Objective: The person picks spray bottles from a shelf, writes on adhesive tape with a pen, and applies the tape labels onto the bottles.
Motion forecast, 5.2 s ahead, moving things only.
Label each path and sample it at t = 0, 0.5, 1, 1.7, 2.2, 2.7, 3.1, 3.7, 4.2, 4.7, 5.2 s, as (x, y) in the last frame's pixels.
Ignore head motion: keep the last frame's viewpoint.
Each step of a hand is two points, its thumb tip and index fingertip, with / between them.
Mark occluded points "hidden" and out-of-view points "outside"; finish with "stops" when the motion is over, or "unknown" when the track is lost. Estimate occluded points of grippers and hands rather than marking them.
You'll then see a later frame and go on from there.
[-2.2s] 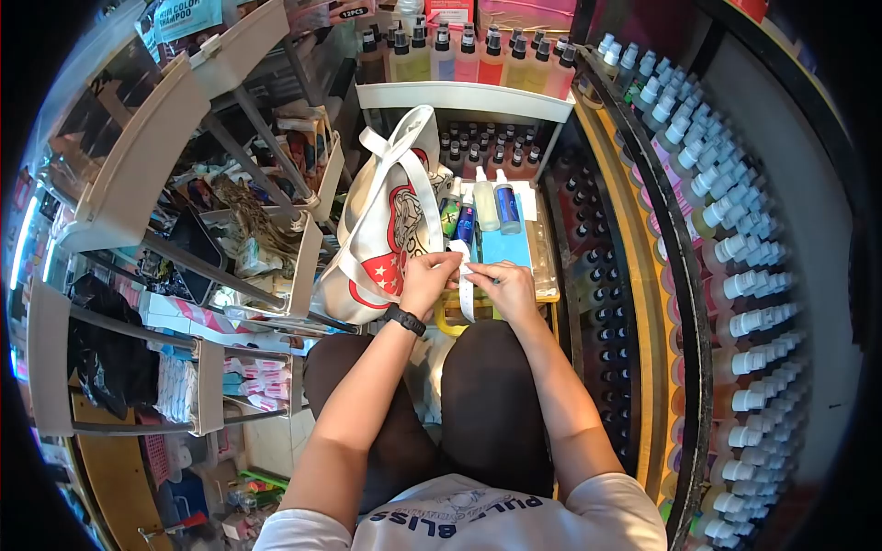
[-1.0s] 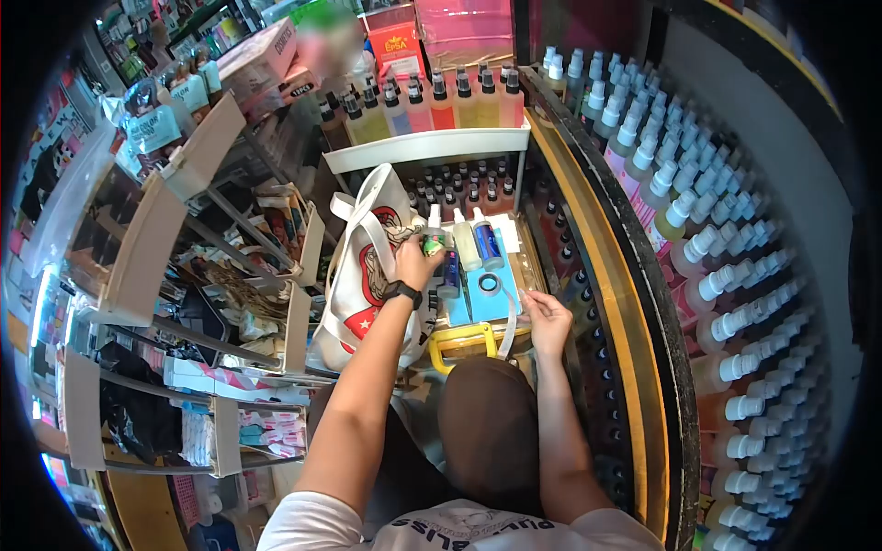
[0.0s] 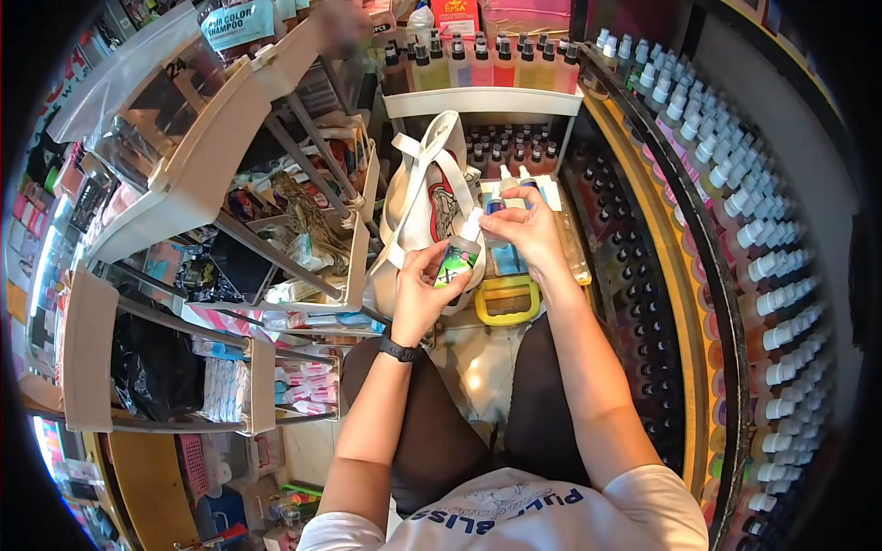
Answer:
spray bottle with green label: (456, 262) (462, 260) (459, 266) (449, 282) (448, 285) (450, 288) (451, 290) (449, 290) (448, 288) (427, 283) (422, 283)
left hand: (469, 276)/(449, 243) (475, 274)/(453, 241) (467, 284)/(448, 248) (459, 301)/(438, 271) (456, 301)/(436, 270) (455, 306)/(439, 273) (456, 306)/(439, 274) (455, 308)/(440, 275) (456, 307)/(439, 275) (438, 295)/(421, 264) (431, 301)/(413, 276)
right hand: (485, 220)/(503, 197) (489, 216)/(504, 196) (485, 225)/(482, 214) (468, 247)/(464, 237) (470, 256)/(469, 250) (465, 269)/(469, 265) (467, 269)/(470, 265) (465, 270)/(469, 267) (465, 269)/(469, 267) (501, 246)/(508, 237) (514, 350)/(517, 343)

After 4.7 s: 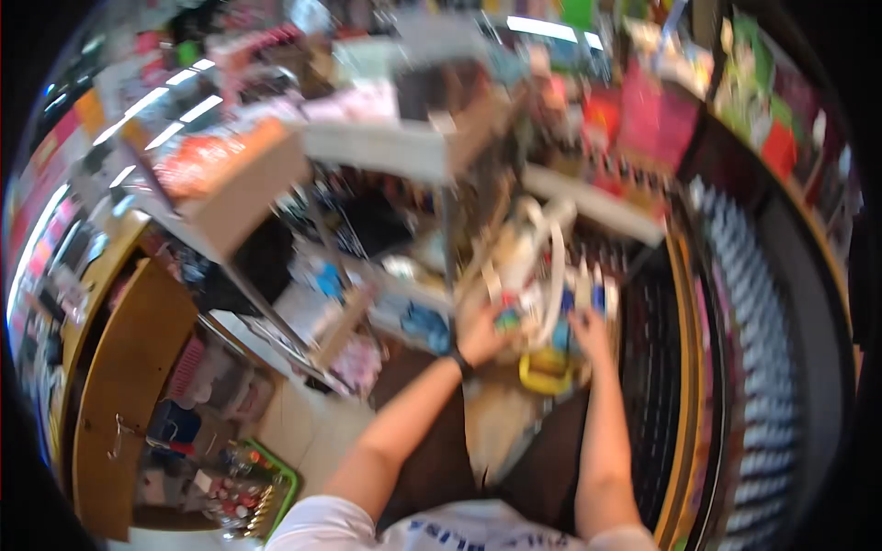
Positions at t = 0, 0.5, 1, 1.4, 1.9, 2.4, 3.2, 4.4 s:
spray bottle with green label: (509, 318) (504, 317) (508, 315) (496, 326) (506, 329) (509, 336) (507, 367) (562, 340)
left hand: (515, 330)/(512, 301) (508, 332)/(501, 309) (511, 319)/(509, 317) (492, 307)/(501, 325) (500, 302)/(513, 321) (507, 312)/(511, 302) (516, 350)/(520, 360) (565, 338)/(563, 341)
right hand: (570, 316)/(576, 313) (537, 408)/(541, 405) (473, 453)/(475, 447) (464, 465)/(466, 460) (471, 489)/(469, 480) (462, 485)/(464, 483) (463, 478)/(465, 479) (508, 406)/(507, 404)

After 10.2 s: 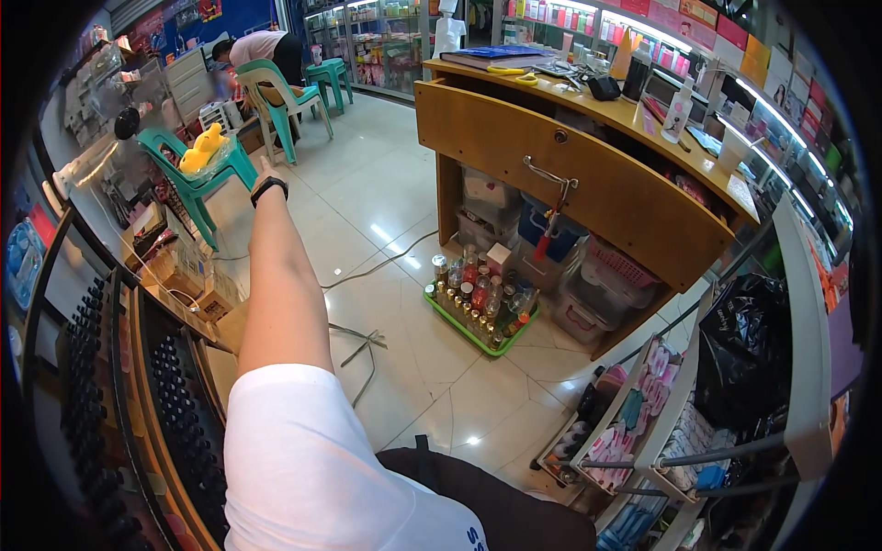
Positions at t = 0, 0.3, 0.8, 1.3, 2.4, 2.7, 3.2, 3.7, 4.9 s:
left hand: (274, 180)/(259, 159) (312, 193)/(300, 200) (413, 355)/(396, 354) (459, 474)/(450, 462) (473, 473)/(477, 463) (473, 468)/(478, 462) (474, 473)/(478, 463) (473, 464)/(477, 455) unknown

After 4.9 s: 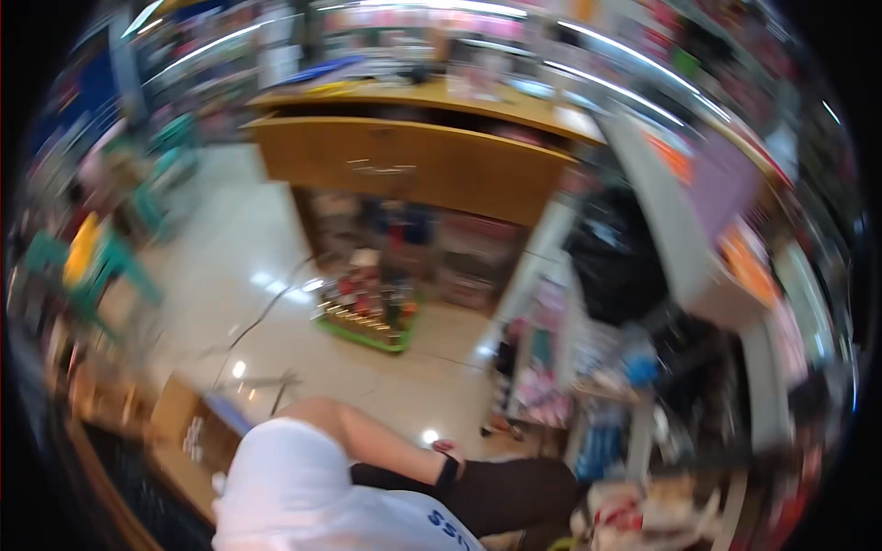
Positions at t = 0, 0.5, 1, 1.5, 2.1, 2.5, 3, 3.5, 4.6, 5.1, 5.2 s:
spray bottle with green label: hidden outside outside (647, 548) stops

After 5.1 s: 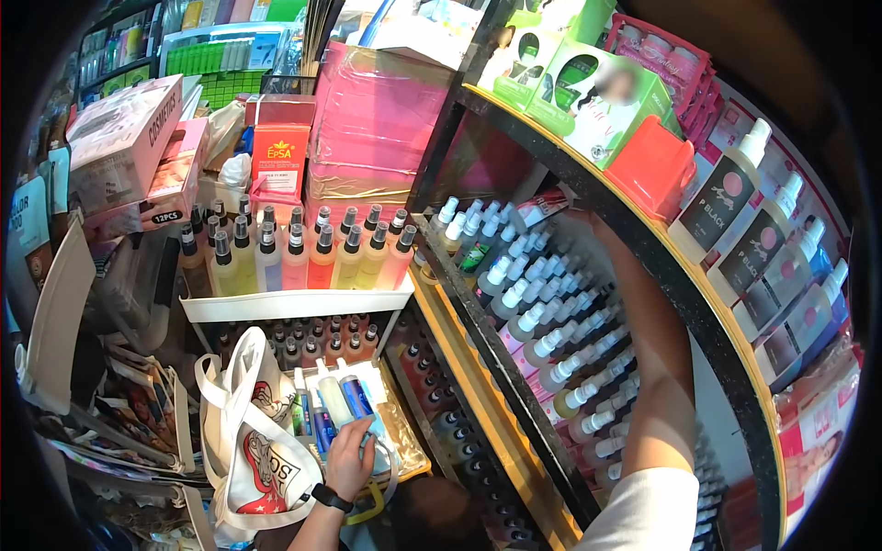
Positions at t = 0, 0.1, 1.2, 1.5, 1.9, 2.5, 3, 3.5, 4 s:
left hand: (371, 440)/(369, 423) (371, 440)/(369, 423) (370, 440)/(368, 427) (348, 429)/(345, 416) (296, 412)/(295, 402) (298, 425)/(288, 413) (303, 431)/(292, 417) stops
right hand: (578, 175)/(570, 180) (574, 173)/(565, 179) (486, 243)/(497, 238) (485, 245)/(491, 241) (424, 302)/(429, 280) (370, 531)/(374, 527) (363, 507)/(361, 497) (353, 525)/(353, 516) outside/(363, 541)

